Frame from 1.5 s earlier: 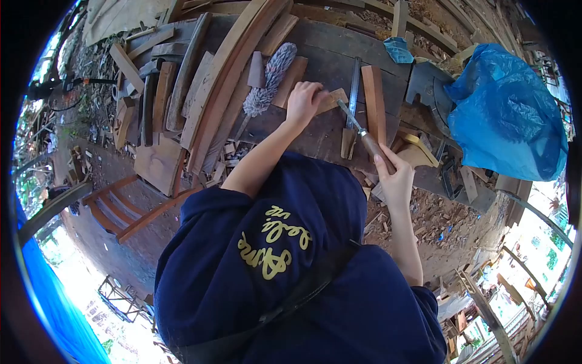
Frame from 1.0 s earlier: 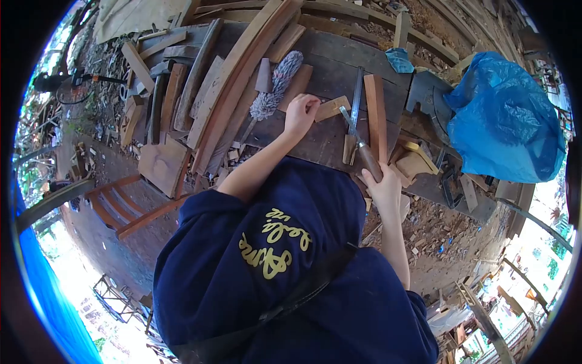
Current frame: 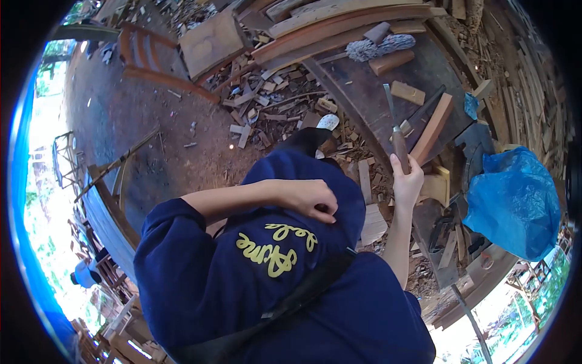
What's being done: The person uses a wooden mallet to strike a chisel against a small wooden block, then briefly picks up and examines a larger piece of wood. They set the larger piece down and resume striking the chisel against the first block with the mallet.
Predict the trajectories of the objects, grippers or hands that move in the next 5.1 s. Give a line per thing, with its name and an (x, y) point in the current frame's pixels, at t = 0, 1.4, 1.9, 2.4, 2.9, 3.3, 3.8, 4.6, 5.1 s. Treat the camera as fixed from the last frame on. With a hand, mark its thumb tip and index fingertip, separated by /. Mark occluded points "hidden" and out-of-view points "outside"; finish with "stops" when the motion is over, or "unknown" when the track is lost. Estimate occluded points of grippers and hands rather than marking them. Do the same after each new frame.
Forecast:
chisel with dark wooden handle and shiny blade: (397, 134) (219, 104) (225, 103) (218, 102) (226, 96) (220, 121) (199, 68) outside outside
chisel with thick worn wooden handle: hidden hidden hidden hidden (270, 85) (259, 104) (272, 117) (399, 127) (434, 113)
left hand: (332, 223)/(321, 217) (208, 120)/(221, 122) (228, 100)/(230, 102) (218, 106)/(221, 103) (230, 97)/(231, 96) (226, 124)/(226, 127) (202, 83)/(202, 83) outside (379, 15)/(388, 18)
right hand: (394, 155)/(400, 157) (217, 116)/(224, 119) (270, 77)/(275, 77) (282, 67)/(281, 60) (273, 85)/(271, 82) (260, 106)/(260, 101) (270, 121)/(272, 112) (388, 115)/(395, 114) (434, 110)/(439, 111)

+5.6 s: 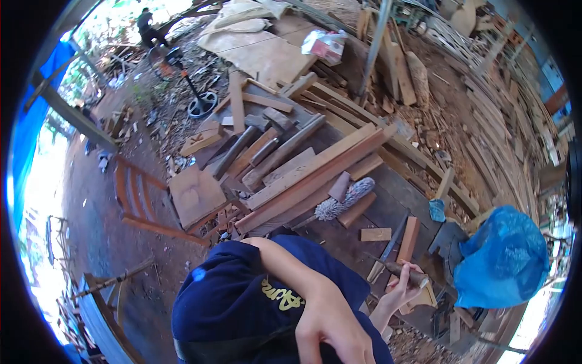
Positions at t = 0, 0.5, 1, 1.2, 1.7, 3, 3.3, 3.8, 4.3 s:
chisel with thick worn wooden handle: (400, 271) (402, 271) (416, 295) (418, 293) (414, 297) (411, 261) (411, 251) (413, 240) (415, 237)
right hand: (409, 265)/(410, 265) (418, 268)/(419, 267) (437, 293)/(432, 292) (437, 290)/(434, 289) (433, 297)/(433, 297) (408, 259)/(410, 259) (408, 248)/(410, 248) (410, 236)/(411, 236) (414, 238)/(419, 236)

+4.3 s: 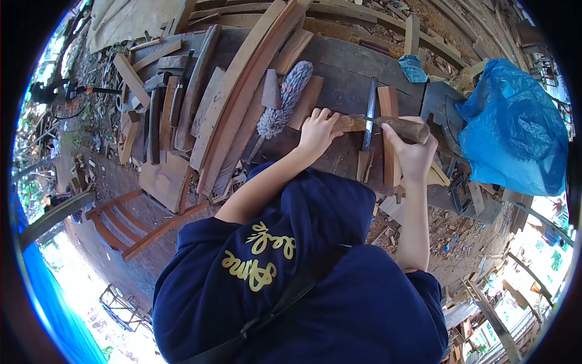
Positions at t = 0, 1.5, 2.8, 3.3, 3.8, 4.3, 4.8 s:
right hand: (391, 126)/(397, 122) (377, 115)/(382, 115) (383, 117)/(385, 119) (377, 115)/(380, 118) stops

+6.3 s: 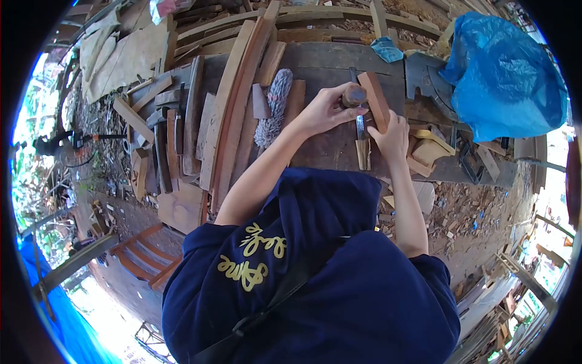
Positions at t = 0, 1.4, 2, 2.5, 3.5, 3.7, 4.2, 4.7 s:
chisel with thick worn wooden handle: (350, 99) (350, 112) (351, 116) (359, 118) (350, 130) (354, 129) (345, 134) (343, 136)
long reddish wooden bar (mallet): (378, 107) (373, 116) (402, 131) (446, 145) (382, 145) (435, 164) (371, 149) (372, 149)
left hand: (363, 114)/(362, 100) (364, 127)/(362, 111) (363, 132)/(363, 120) (369, 135)/(364, 129) (368, 141)/(366, 136) stops
right hand: (375, 128)/(392, 111) (389, 165)/(398, 120) (407, 185)/(427, 136) (422, 209)/(462, 164) (394, 191)/(405, 152) (420, 211)/(452, 171) (381, 202)/(393, 165) (384, 202)/(399, 165)

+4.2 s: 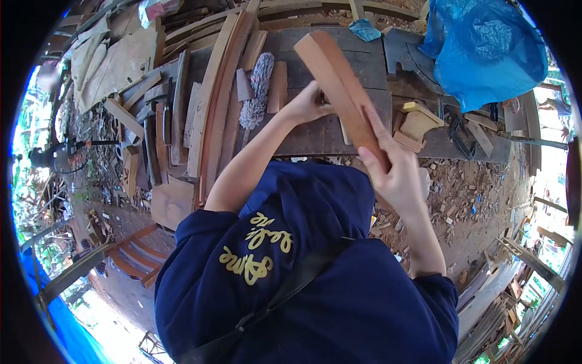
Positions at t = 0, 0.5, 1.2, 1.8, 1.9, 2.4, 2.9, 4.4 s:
chisel with thick worn wooden handle: (324, 97) (321, 99) (324, 100) (311, 100) (291, 84) (258, 80) (260, 74) (261, 80)
small light wooden block: hidden hidden hidden hidden (309, 102) (306, 99) (306, 88) (309, 86)
long reddish wooden bar (mallet): (346, 98) (347, 98) (345, 100) (387, 111) (382, 114) (375, 108) stops
left hand: (345, 108)/(345, 102) (344, 102)/(343, 97) (341, 113)/(342, 105) (329, 110)/(324, 104) (316, 84)/(309, 88) (286, 76)/(279, 79) (285, 69)/(277, 72) (277, 84)/(272, 81)
right hand: (365, 152)/(371, 110) (368, 151)/(376, 107) (362, 156)/(371, 114) (384, 126)/(396, 110) (377, 128)/(389, 113) (327, 97)/(333, 101) (318, 89)/(326, 85) (319, 91)/(327, 82)

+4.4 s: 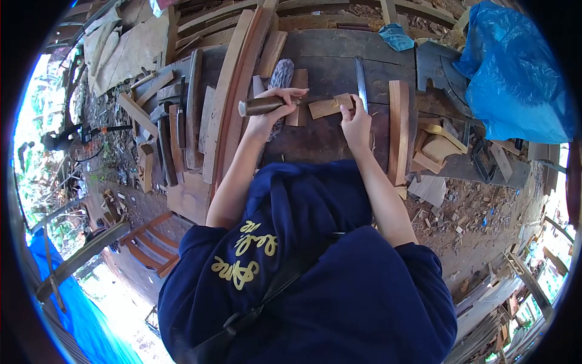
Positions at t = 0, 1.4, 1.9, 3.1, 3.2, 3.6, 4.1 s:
chisel with thick worn wooden handle: (277, 103) (282, 107) (288, 103) (338, 77) (344, 75) (326, 65) (306, 75)
left hand: (294, 108)/(290, 105) (300, 114)/(294, 110) (306, 111)/(304, 109) (348, 92)/(345, 89) (351, 92)/(347, 89) (340, 84)/(339, 84) (322, 89)/(324, 89)

